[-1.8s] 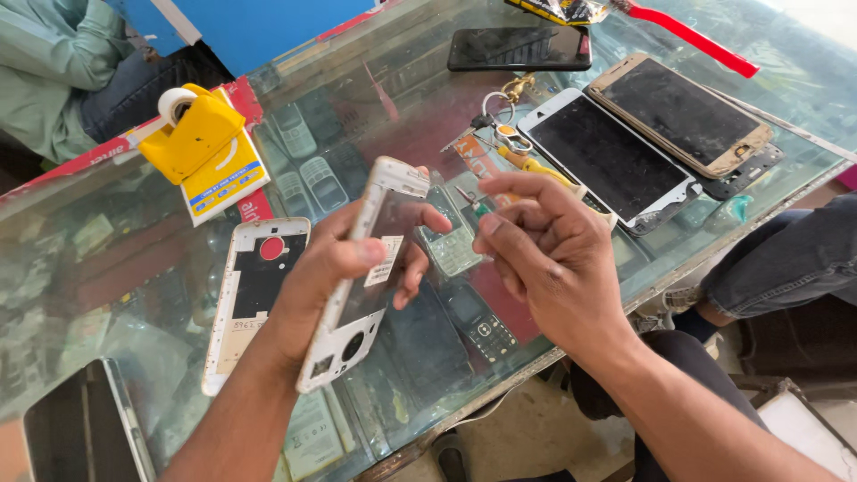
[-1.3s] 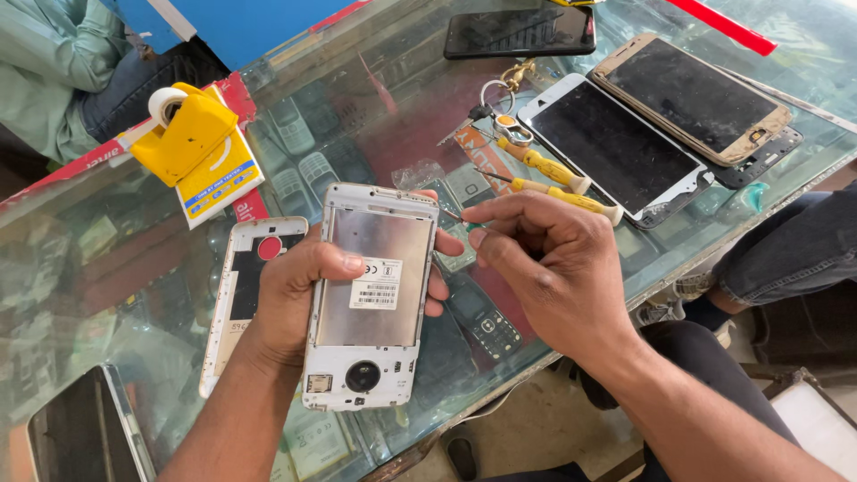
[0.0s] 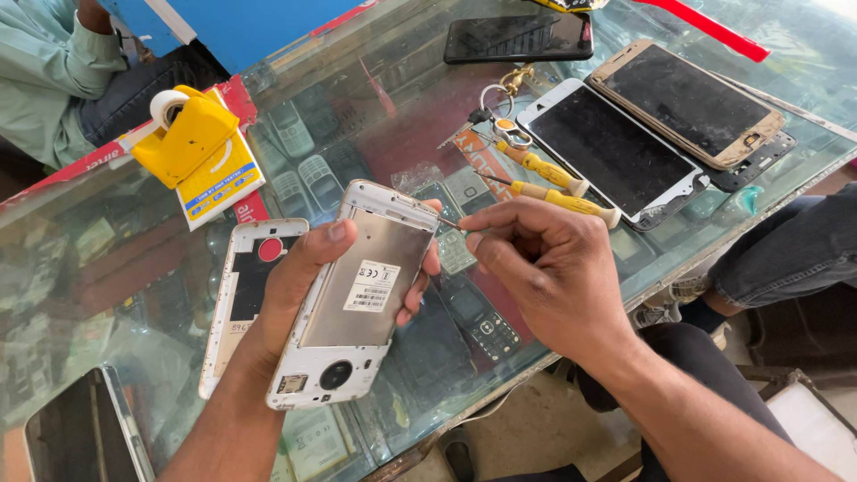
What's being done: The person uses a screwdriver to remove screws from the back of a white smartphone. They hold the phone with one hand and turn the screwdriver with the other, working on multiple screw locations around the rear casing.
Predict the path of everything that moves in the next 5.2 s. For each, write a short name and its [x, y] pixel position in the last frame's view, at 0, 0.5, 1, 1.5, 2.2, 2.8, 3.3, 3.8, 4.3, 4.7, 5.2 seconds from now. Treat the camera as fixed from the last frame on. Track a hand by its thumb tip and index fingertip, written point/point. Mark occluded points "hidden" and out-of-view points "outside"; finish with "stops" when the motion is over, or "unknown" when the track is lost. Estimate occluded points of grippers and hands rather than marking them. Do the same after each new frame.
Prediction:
green-handled screwdriver: [465, 230] [462, 241] [462, 238] [458, 235] [442, 228] [461, 231] [454, 231] [463, 230] [459, 231] stops
left hand: [342, 223]/[431, 211] [353, 225]/[427, 228] [347, 222]/[425, 223] [359, 223]/[426, 221] [359, 212]/[407, 250] [352, 216]/[416, 220] [348, 212]/[418, 219] [347, 214]/[418, 219] [343, 217]/[416, 215] [344, 217]/[419, 218] [344, 216]/[424, 217]
right hand: [479, 242]/[468, 231] [482, 249]/[469, 239] [479, 248]/[469, 238] [470, 238]/[460, 233] [462, 258]/[451, 219] [446, 234]/[467, 242] [456, 223]/[473, 190] [472, 213]/[485, 185] [462, 222]/[482, 193] [449, 241]/[483, 184] [458, 225]/[475, 187]

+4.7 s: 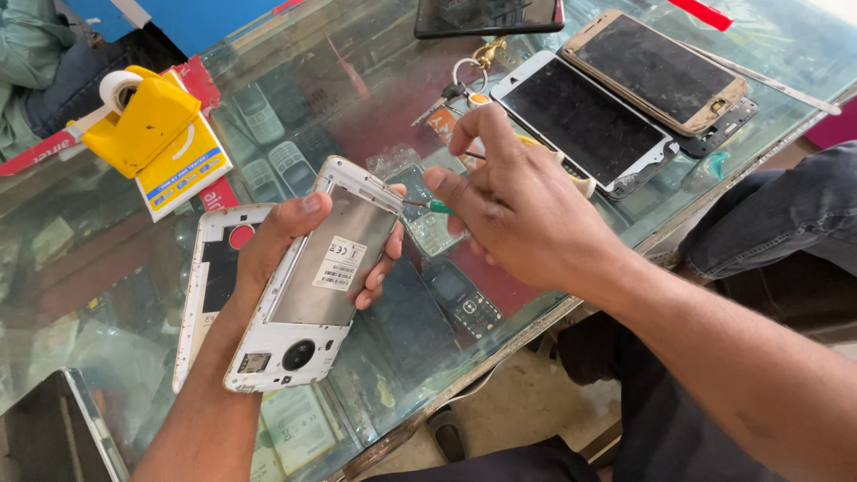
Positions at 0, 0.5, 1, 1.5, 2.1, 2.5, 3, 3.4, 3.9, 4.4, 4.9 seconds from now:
white smartphone without back cover: [315, 276] [315, 274] [316, 274] [315, 274] [316, 278] [310, 303] [318, 309] [317, 306] stops
green-handled screwdriver: [441, 206] [434, 208] [436, 206] [448, 210] [431, 210] [428, 227] [431, 226] [422, 218] stops
left hand: [315, 193]/[395, 195] [315, 192]/[400, 194] [316, 192]/[399, 193] [313, 196]/[396, 194] [328, 193]/[389, 177] [335, 239]/[401, 215] [351, 234]/[400, 219] [345, 217]/[391, 213] [316, 222]/[383, 207] [330, 221]/[387, 217] [321, 223]/[386, 216]
right hand: [426, 216]/[458, 155] [434, 199]/[450, 160] [443, 204]/[458, 158] [435, 227]/[453, 181] [437, 203]/[419, 246] [431, 225]/[422, 262] [433, 218]/[436, 263] [439, 233]/[465, 250] [438, 207]/[445, 240] [443, 241]/[430, 211] [437, 213]/[444, 232]

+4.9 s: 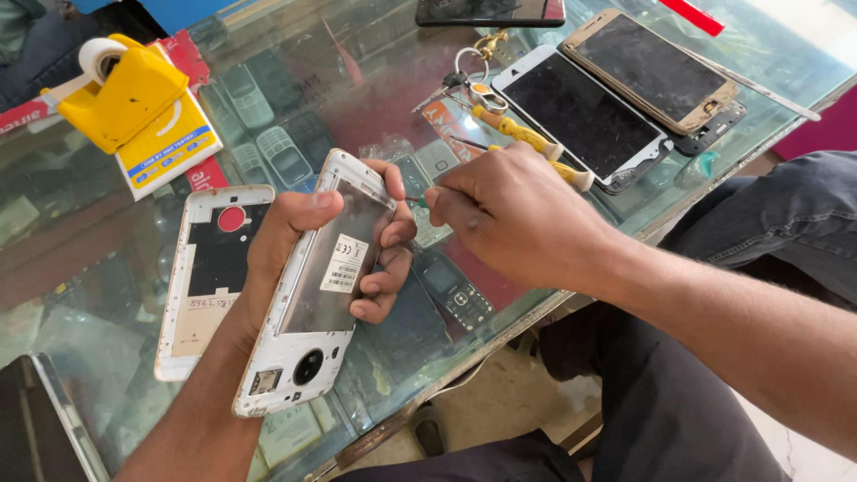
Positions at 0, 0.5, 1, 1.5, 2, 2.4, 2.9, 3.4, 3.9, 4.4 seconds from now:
white smartphone without back cover: [315, 284] [311, 280] [311, 280] [318, 284] [316, 285] [316, 283] [321, 282] [342, 266] stops
green-handled screwdriver: [427, 202] [421, 202] [433, 199] [430, 196] [419, 196] [428, 198] [450, 209] [473, 188] stops
left hand: [329, 200]/[392, 199] [328, 192]/[391, 197] [318, 194]/[391, 193] [335, 203]/[395, 195] [330, 200]/[394, 192] [327, 205]/[387, 176] [320, 204]/[386, 176] [331, 174]/[402, 160] [327, 187]/[411, 171] [328, 194]/[417, 168]
right hand: [442, 198]/[447, 218] [439, 220]/[429, 202] [455, 187]/[443, 145] [445, 187]/[456, 134] [435, 192]/[452, 139] [429, 186]/[445, 145] [446, 230]/[455, 196] [464, 208]/[482, 186] [471, 208]/[489, 188] [466, 210]/[487, 192]

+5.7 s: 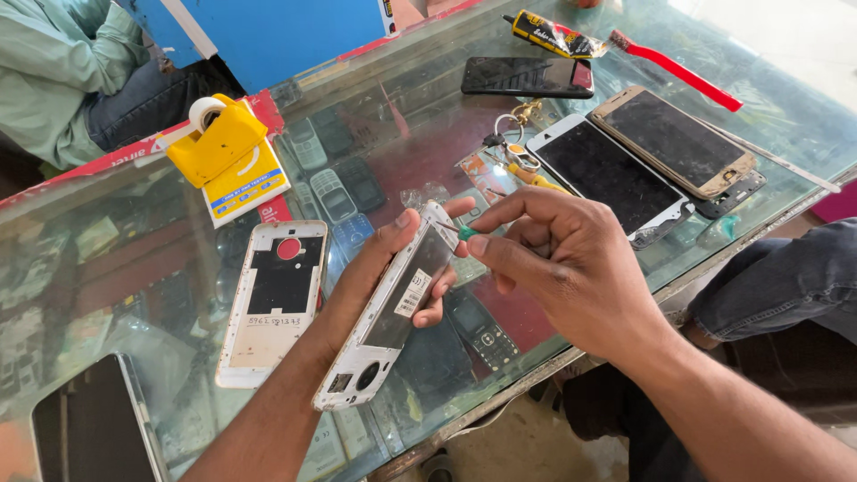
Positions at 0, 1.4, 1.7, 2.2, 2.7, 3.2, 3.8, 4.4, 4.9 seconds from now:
green-handled screwdriver: [467, 233] [475, 237] [469, 234] [474, 239] [459, 227] [468, 236] [448, 229] [474, 234] [460, 236]
left hand: [405, 211]/[467, 206] [415, 203]/[466, 210] [420, 210]/[468, 217] [413, 207]/[468, 210] [421, 203]/[470, 212] [417, 199]/[456, 231] [415, 207]/[466, 209] [416, 207]/[465, 209] [413, 208]/[458, 215]
right hand: [483, 247]/[478, 237] [465, 251]/[456, 212] [483, 227]/[478, 225] [470, 218]/[465, 273] [467, 238]/[462, 231] [436, 271]/[461, 204] [463, 231]/[478, 242] [464, 247]/[465, 227] [468, 223]/[446, 223]

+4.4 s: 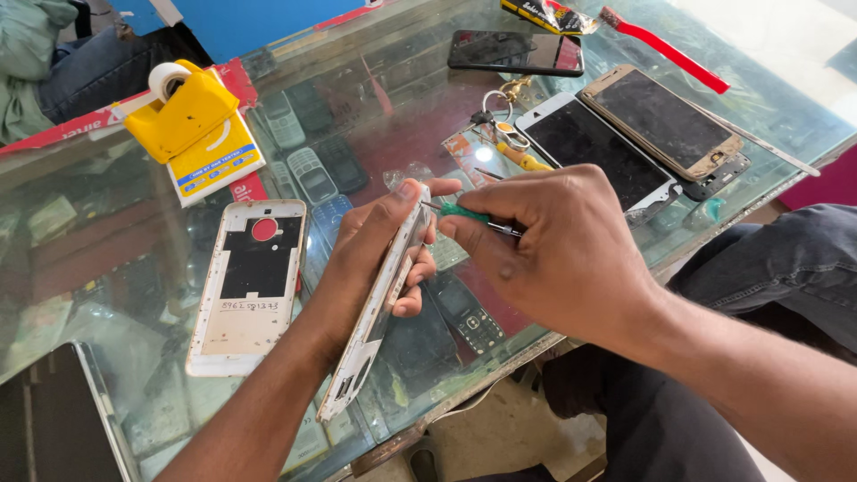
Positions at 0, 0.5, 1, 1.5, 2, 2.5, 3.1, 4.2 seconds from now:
white smartphone without back cover: [376, 303] [374, 303] [372, 301] [373, 295] [389, 267] [370, 251] [421, 256] [365, 303]
green-handled screwdriver: [465, 213] [450, 215] [459, 226] [486, 231] [486, 213] [480, 232] [571, 172] [486, 218]
left hand: [403, 183]/[453, 188] [400, 184]/[446, 194] [395, 184]/[449, 187] [396, 196]/[446, 180] [346, 179]/[394, 151] [292, 169]/[336, 150] [404, 275]/[403, 225] [398, 240]/[439, 213]
right hand: [454, 226]/[455, 205] [459, 201]/[434, 201] [450, 231]/[436, 207] [469, 239]/[489, 211] [486, 222]/[495, 251] [440, 283]/[491, 264] [517, 200]/[553, 200] [441, 255]/[488, 249]

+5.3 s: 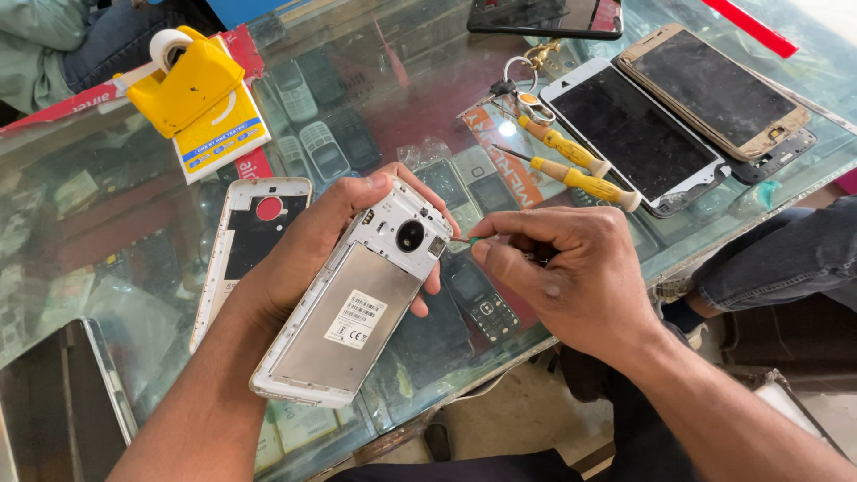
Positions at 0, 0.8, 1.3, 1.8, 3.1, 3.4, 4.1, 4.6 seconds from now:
green-handled screwdriver: [475, 242] [445, 219] [450, 215] [445, 217] [450, 209] [463, 215] [441, 211] [466, 210]
left hand: [383, 177]/[436, 211] [384, 177]/[433, 210] [385, 175]/[437, 207] [386, 166]/[434, 203] [390, 157]/[443, 190] [392, 157]/[442, 187] [396, 154]/[445, 190] [384, 156]/[442, 182]
right hand: [487, 249]/[485, 230] [448, 221]/[451, 216] [455, 221]/[453, 211] [455, 226]/[449, 208] [464, 203]/[460, 194] [446, 221]/[443, 199] [455, 230]/[452, 201] [433, 206]/[440, 188]

